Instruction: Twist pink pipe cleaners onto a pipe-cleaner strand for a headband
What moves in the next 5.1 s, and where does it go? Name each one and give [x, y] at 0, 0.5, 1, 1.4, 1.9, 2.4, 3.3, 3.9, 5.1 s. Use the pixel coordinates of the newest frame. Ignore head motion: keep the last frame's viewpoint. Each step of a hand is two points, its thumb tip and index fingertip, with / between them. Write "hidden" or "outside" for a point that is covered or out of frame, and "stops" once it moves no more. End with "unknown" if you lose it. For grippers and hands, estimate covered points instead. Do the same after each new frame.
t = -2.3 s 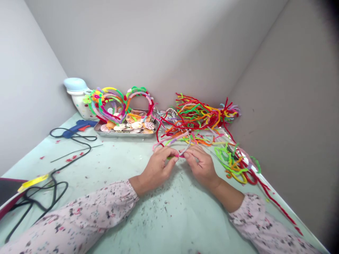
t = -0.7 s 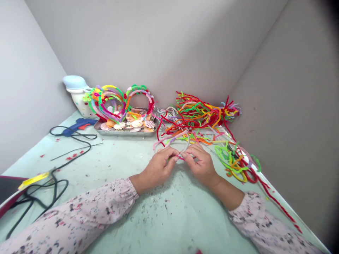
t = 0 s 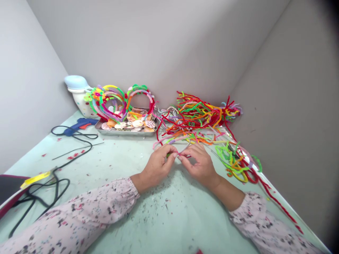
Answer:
pink pipe cleaner: [183, 154] [183, 154] [184, 151] [190, 146] [217, 160] [217, 184] [217, 185] [219, 174] [217, 147]
pale lilac pipe-cleaner headband strand: [175, 138] [175, 137] [172, 136] [169, 129] [179, 143] [177, 144] [177, 146] [176, 144] [175, 141]
left hand: [176, 154]/[178, 156] [176, 154]/[179, 156] [176, 154]/[178, 155] [169, 147]/[171, 147] [173, 149]/[175, 148] [177, 154]/[181, 154] [175, 154]/[177, 155] stops
right hand: [181, 157]/[180, 157] [181, 157]/[181, 158] [182, 157]/[181, 158] [178, 166]/[175, 163] [183, 155]/[181, 148] [183, 155]/[182, 150] [182, 156]/[180, 153] [182, 157]/[181, 155] [179, 159]/[178, 155]

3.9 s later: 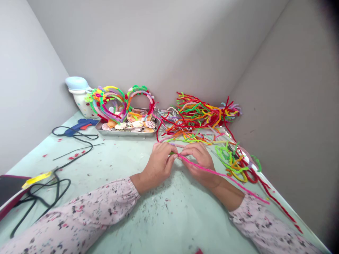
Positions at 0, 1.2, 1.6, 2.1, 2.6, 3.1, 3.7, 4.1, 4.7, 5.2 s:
pink pipe cleaner: [218, 174] [217, 147] [214, 144] [206, 136] [201, 134] [198, 132] [196, 131] [197, 131] [194, 123] [196, 128]

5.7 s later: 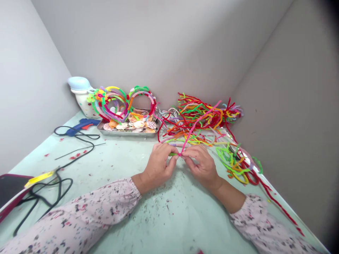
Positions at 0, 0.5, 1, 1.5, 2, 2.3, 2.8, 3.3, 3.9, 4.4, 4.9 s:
pink pipe cleaner: [195, 123] [188, 127] [182, 132] [182, 132] [182, 134] [183, 135] [182, 135] [184, 137] [185, 140] [187, 143] [189, 143]

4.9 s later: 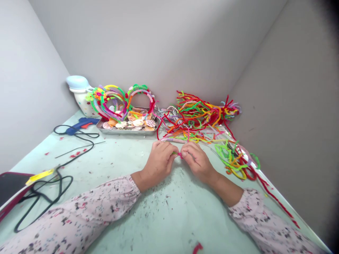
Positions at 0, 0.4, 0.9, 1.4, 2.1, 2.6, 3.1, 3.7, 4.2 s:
pink pipe cleaner: [188, 140] [181, 154] [181, 154] [182, 153] [187, 150] [196, 141] [212, 178] [199, 192] [198, 195]
left hand: [176, 155]/[178, 155] [176, 155]/[179, 155] [175, 155]/[179, 155] [176, 155]/[178, 154] [167, 145]/[170, 145] [167, 143]/[169, 146] [173, 150]/[176, 149] [176, 154]/[178, 153] [176, 154]/[178, 154]
right hand: [184, 153]/[182, 157] [184, 153]/[184, 159] [184, 152]/[183, 159] [182, 153]/[180, 154] [179, 162]/[174, 162] [180, 156]/[176, 142] [183, 154]/[182, 145] [182, 154]/[180, 151] [181, 154]/[180, 151]

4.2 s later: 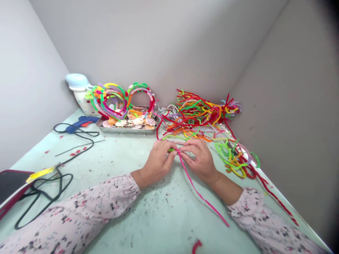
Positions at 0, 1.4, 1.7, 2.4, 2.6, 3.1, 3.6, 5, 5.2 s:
pink pipe cleaner: [198, 193] [228, 180] [229, 178] [227, 148] [214, 132] [192, 121] [183, 123] stops

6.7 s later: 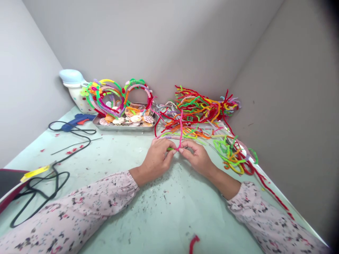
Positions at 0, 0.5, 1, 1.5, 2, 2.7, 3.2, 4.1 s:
pink pipe cleaner: [181, 125] [180, 126] [185, 122] [181, 124] [183, 124] [179, 118] [178, 123] [177, 127]

